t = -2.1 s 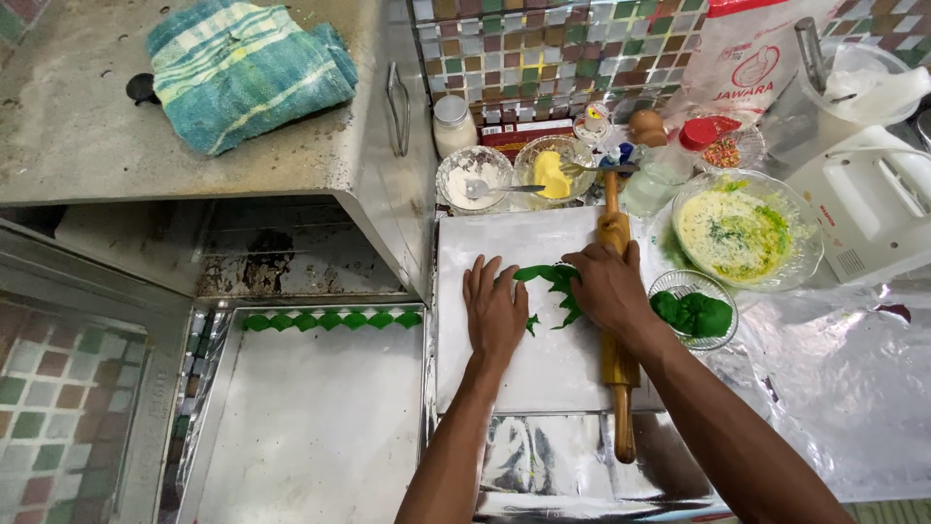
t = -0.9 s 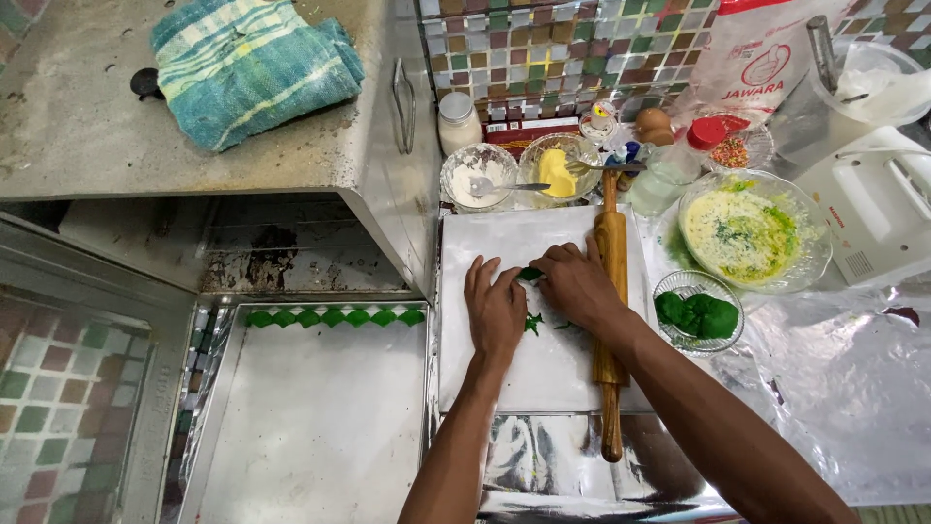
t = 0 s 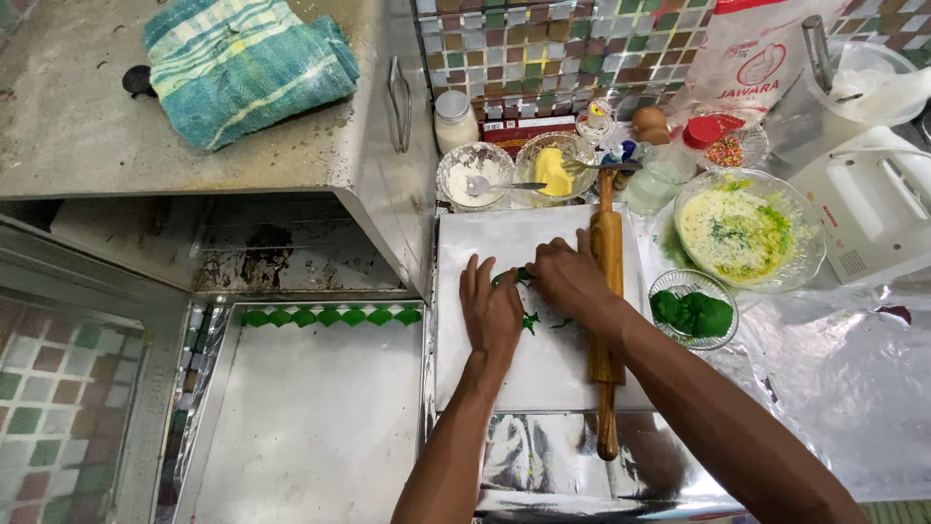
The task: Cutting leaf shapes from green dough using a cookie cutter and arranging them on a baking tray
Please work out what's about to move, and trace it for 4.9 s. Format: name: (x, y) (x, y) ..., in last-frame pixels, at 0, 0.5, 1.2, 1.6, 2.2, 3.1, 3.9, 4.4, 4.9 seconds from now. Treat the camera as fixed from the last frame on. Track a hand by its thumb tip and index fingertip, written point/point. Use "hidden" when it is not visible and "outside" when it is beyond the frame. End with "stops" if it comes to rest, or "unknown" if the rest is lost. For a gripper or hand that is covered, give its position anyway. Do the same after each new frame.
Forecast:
left hand: (510, 286)/(515, 272) (503, 285)/(505, 267) (505, 279)/(504, 273) (503, 282)/(503, 272) (507, 279)/(509, 274) (509, 274)/(503, 287) (496, 280)/(494, 257) (497, 280)/(497, 258) (501, 279)/(488, 255)
right hand: (533, 278)/(533, 272) (531, 286)/(532, 267) (525, 279)/(523, 268) (523, 278)/(526, 268) (534, 266)/(528, 260) (526, 270)/(526, 264) (525, 264)/(525, 257) (522, 264)/(523, 262) (522, 271)/(515, 261)

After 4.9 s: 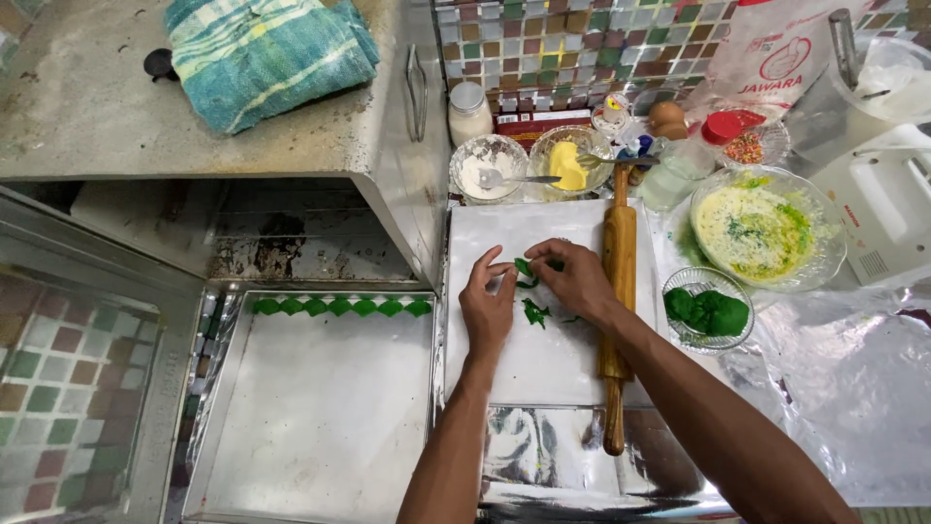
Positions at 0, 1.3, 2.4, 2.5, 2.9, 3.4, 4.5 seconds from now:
green dough leaf: (524, 266) (494, 268) (446, 315) (422, 309) (422, 327) (420, 324) hidden
left hand: (513, 272)/(500, 248) (507, 269)/(499, 255) (438, 319)/(439, 308) (413, 319)/(415, 310) (411, 334)/(414, 323) (407, 325)/(410, 320) (423, 323)/(426, 316)
right hand: (534, 265)/(527, 255) (530, 321)/(531, 299) (530, 323)/(531, 301) (531, 322)/(532, 300) (530, 322)/(532, 300) (532, 323)/(534, 300) (553, 299)/(549, 278)

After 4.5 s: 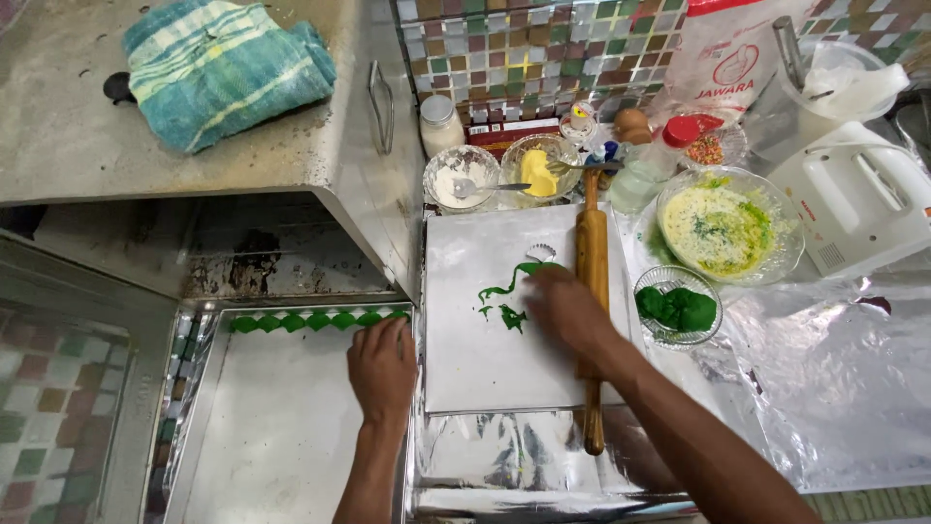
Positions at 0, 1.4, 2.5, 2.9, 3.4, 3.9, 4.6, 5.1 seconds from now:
left hand: (403, 330)/(406, 323) (526, 280)/(529, 259) (527, 281)/(532, 262) (526, 280)/(533, 262) (530, 283)/(537, 267) (528, 284)/(535, 269) (528, 279)/(520, 254) (524, 275)/(513, 253)
right hand: (530, 300)/(526, 281) (553, 275)/(546, 260) (546, 279)/(549, 259) (549, 278)/(548, 260) (550, 273)/(553, 267) (544, 273)/(555, 274) (546, 280)/(548, 268) (552, 268)/(554, 243)

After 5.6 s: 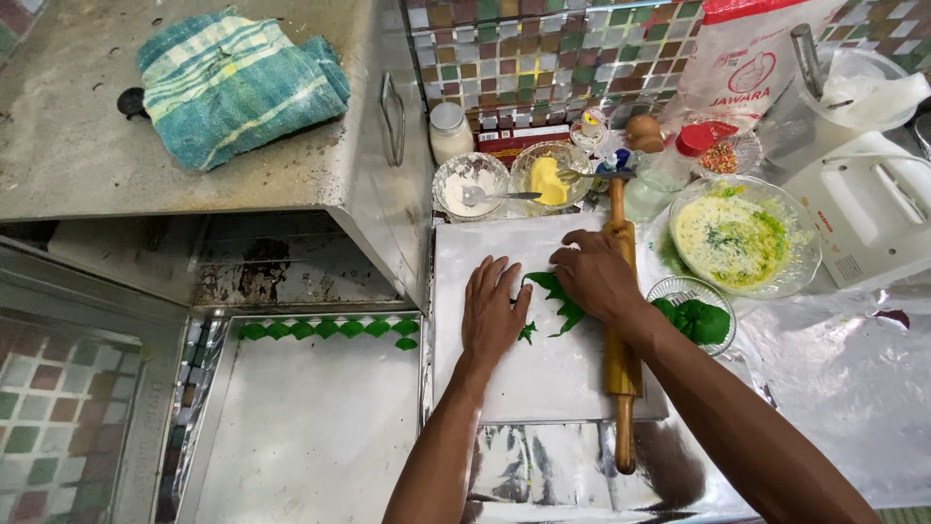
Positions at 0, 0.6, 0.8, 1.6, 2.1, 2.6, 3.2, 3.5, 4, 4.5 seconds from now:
small metal leaf cookie cutter: (562, 262) (565, 257) (565, 256) (553, 244) stops
green dough leaf: hidden hidden hidden (508, 299) (508, 296) (507, 296) (489, 271) (478, 303) (376, 340) (386, 341)
left hand: (529, 284)/(518, 265) (539, 294)/(539, 280) (541, 297)/(537, 297) (516, 292)/(527, 287) (516, 291)/(524, 284) (527, 292)/(528, 279) (485, 279)/(486, 258) (483, 309)/(479, 297) (376, 347)/(370, 339) (385, 343)/(378, 338)
right hand: (560, 271)/(556, 263) (553, 281)/(554, 281) (571, 266)/(573, 266) (545, 285)/(545, 279) (556, 287)/(549, 279) (537, 285)/(520, 259) (532, 310)/(527, 297) stops

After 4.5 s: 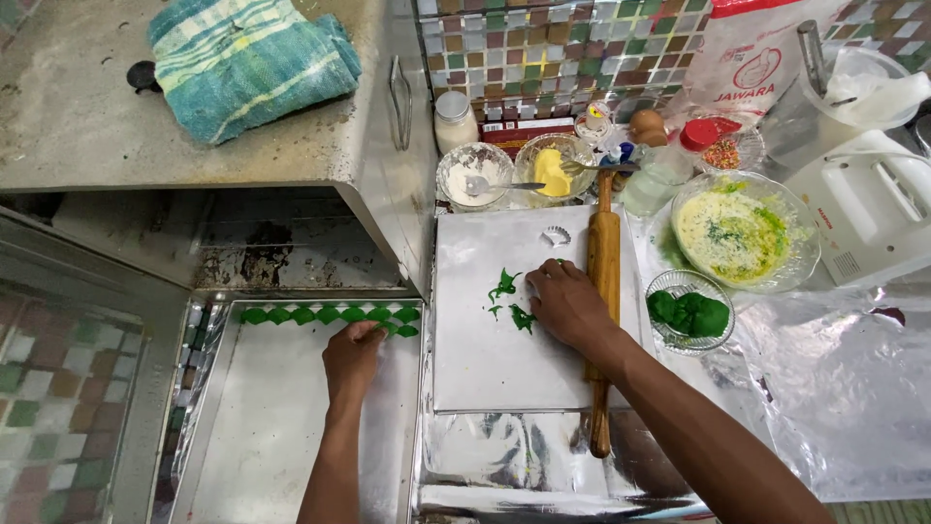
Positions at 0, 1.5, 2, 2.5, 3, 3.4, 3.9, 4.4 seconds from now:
left hand: (385, 332)/(379, 327) (353, 328)/(356, 326) (376, 342)/(366, 330) (380, 351)/(353, 329) (502, 315)/(496, 302) (527, 301)/(510, 268) (531, 299)/(522, 290) (575, 286)/(578, 280)
right hand: (536, 299)/(532, 284) (535, 299)/(532, 282) (536, 300)/(532, 285) (553, 294)/(536, 276) (583, 299)/(594, 266) (582, 297)/(590, 264) (582, 295)/(587, 268) (592, 280)/(593, 263)

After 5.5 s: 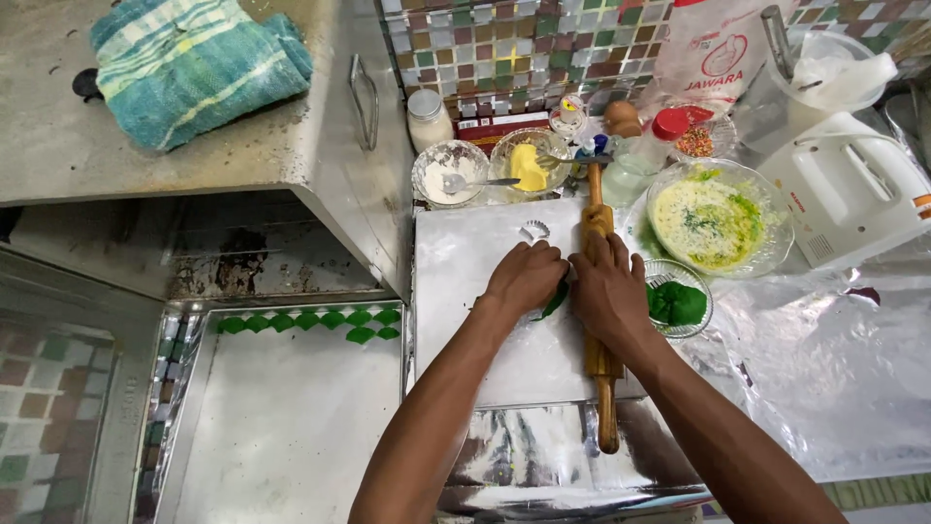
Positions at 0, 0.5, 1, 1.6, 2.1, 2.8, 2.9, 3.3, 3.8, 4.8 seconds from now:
flat green dough sheet: (557, 295) (556, 294) (519, 271) stops
left hand: (555, 276)/(555, 276) (556, 281)/(559, 271) (524, 273)/(523, 259) (513, 258)/(518, 255) (493, 256)/(497, 256) (502, 272)/(505, 269) (497, 272)/(497, 268) (493, 270)/(497, 263) (493, 273)/(503, 261) (489, 279)/(509, 265)
right hand: (579, 279)/(572, 262) (577, 278)/(568, 266) (556, 260)/(558, 262) (535, 272)/(541, 269) (539, 267)/(536, 264) (538, 250)/(544, 239) (535, 243)/(540, 235) (534, 254)/(535, 253) (525, 274)/(519, 268) (526, 276)/(526, 253)

